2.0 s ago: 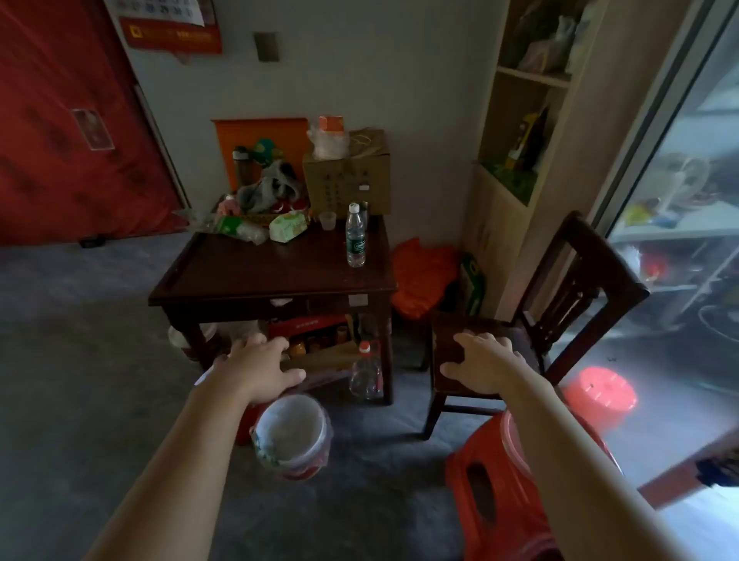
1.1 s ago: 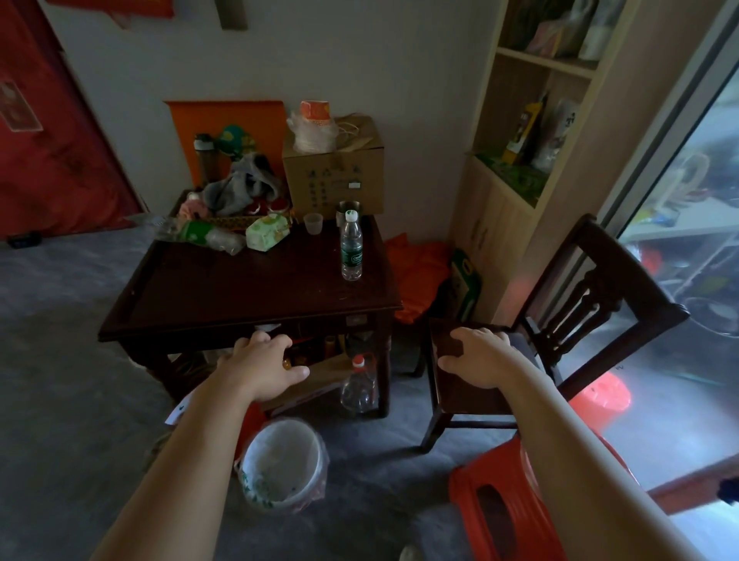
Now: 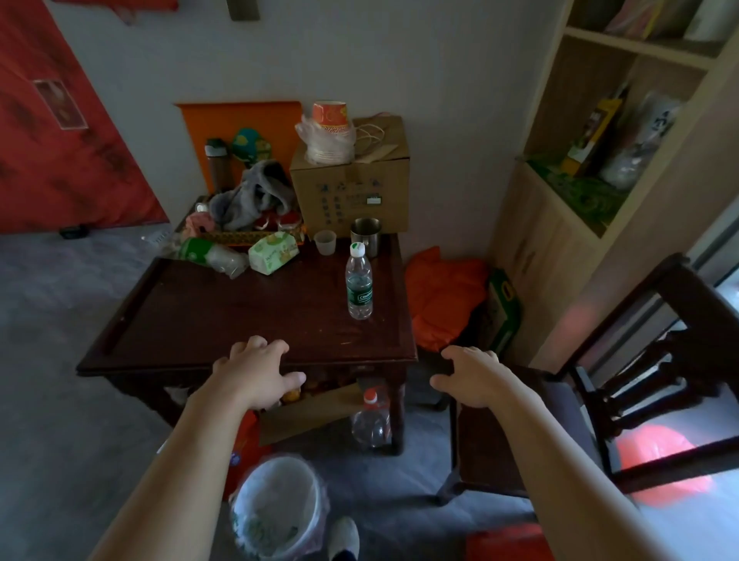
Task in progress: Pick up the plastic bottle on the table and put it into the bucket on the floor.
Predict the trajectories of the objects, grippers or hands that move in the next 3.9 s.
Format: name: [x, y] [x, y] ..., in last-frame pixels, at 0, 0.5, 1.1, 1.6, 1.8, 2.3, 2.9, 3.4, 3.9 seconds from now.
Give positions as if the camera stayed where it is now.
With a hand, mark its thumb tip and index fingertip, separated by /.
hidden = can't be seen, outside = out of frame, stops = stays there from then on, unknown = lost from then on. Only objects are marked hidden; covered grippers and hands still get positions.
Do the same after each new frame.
left hand: [304, 370]/[287, 343] [300, 308]/[290, 292] [298, 276]/[291, 265] [315, 263]/[306, 254] [328, 267]/[320, 257] [346, 297]/[339, 274] [343, 322]/[335, 300] [343, 322]/[335, 298] [348, 323]/[340, 295]
right hand: [432, 376]/[443, 353] [398, 319]/[414, 305] [382, 286]/[397, 279] [381, 267]/[393, 262] [382, 274]/[390, 260] [359, 310]/[365, 286] [355, 309]/[363, 290] [354, 309]/[365, 291] [357, 320]/[371, 299]

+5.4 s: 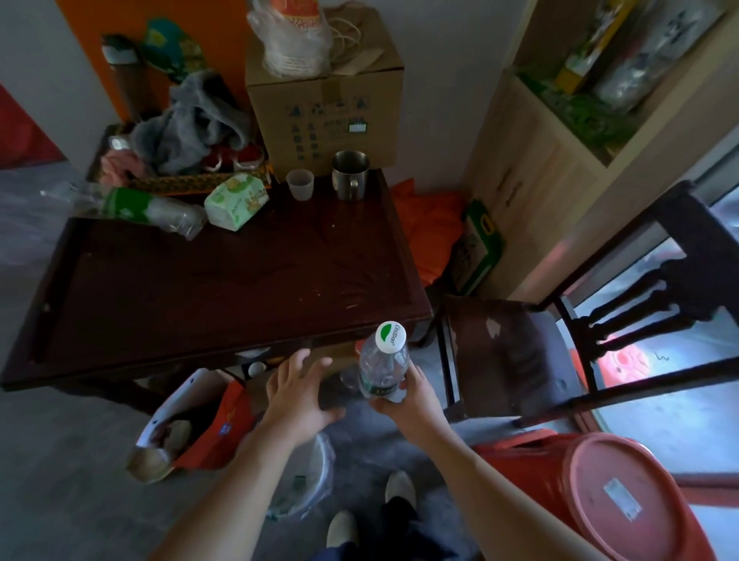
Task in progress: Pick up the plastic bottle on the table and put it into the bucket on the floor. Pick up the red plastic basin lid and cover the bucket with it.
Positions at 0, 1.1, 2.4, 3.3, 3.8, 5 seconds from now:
clear water bottle with green label and white cap: [383, 363] [299, 417] [287, 444] [287, 447] [287, 454] [287, 454]
left hand: [345, 406]/[329, 354] [251, 453]/[232, 411] [266, 440]/[250, 416] [270, 443]/[254, 425] [258, 455]/[244, 439] outside/[242, 524]
right hand: [369, 401]/[384, 359] [281, 461]/[298, 425] [285, 468]/[293, 448] [278, 455]/[294, 435] [279, 462]/[301, 439] [395, 511]/[395, 456]

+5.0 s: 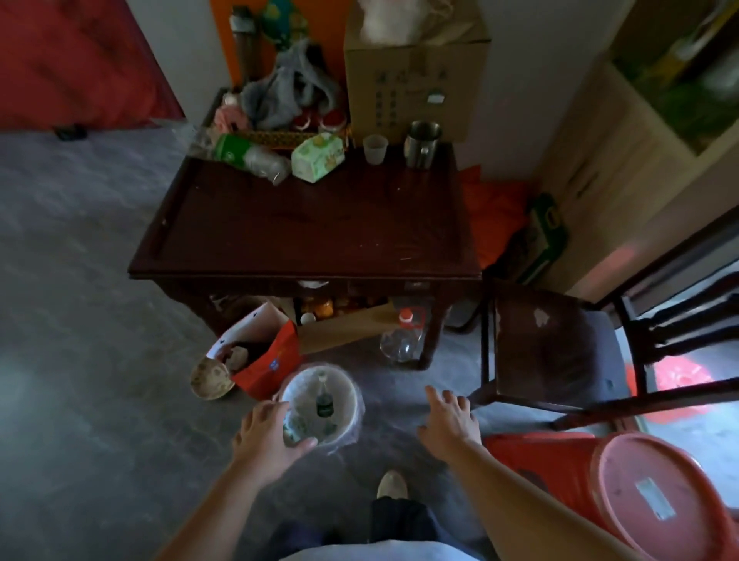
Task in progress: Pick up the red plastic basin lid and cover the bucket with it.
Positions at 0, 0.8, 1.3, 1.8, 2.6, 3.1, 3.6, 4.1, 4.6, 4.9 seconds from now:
left hand: [319, 436]/[294, 400] [373, 518]/[348, 459] [487, 540]/[447, 476] outside/[533, 514] outside/[621, 534] outside/[711, 554] [653, 512]/[607, 475] [636, 498]/[593, 466] [644, 497]/[586, 467] [656, 500]/[579, 471]
right hand: [420, 423]/[427, 382] [479, 548]/[487, 490] [558, 545]/[548, 492] outside/[622, 534] outside outside [725, 552]/[726, 548] [728, 549]/[728, 548] [717, 543]/[699, 533] [720, 545]/[704, 530]

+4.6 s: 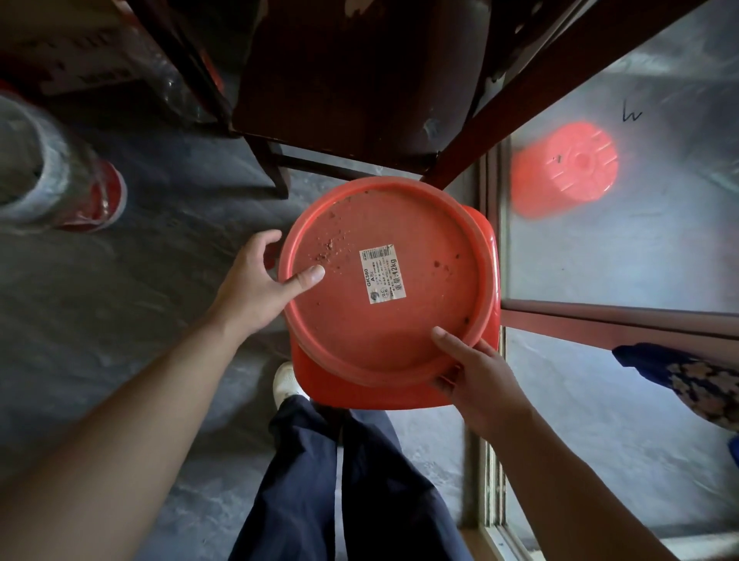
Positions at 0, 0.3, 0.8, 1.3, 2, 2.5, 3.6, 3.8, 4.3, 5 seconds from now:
round red plastic lid with white sticker: [387, 280] [385, 281] [327, 349] outside outside outside hidden hidden outside outside
left hand: [327, 268]/[282, 227] [313, 267]/[264, 233] [92, 373]/[153, 292] unknown
right hand: [430, 334]/[428, 322] [432, 337]/[431, 318] [427, 428]/[412, 380] outside unknown

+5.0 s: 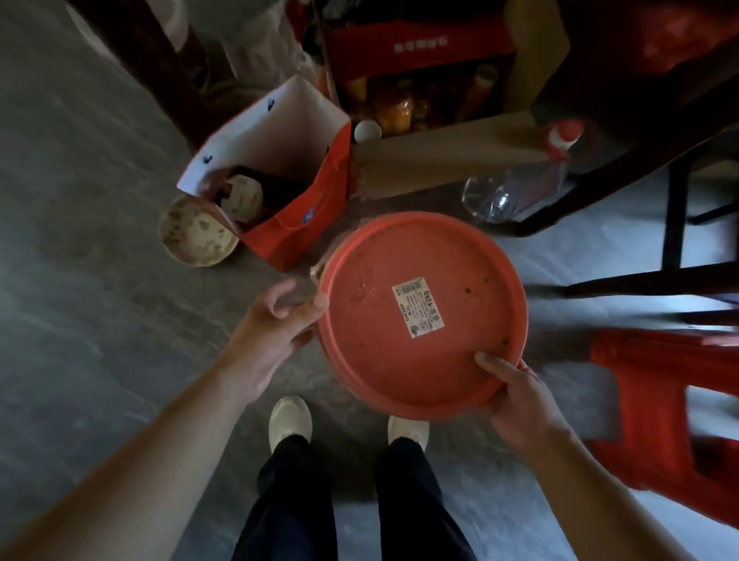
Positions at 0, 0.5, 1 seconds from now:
round red plastic lid with white sticker: [421, 313] [385, 288] [392, 285]
left hand: [328, 312]/[303, 272] [332, 284]/[311, 264] [348, 283]/[330, 261]
right hand: [475, 360]/[472, 338] [423, 314]/[428, 299] [430, 306]/[444, 300]

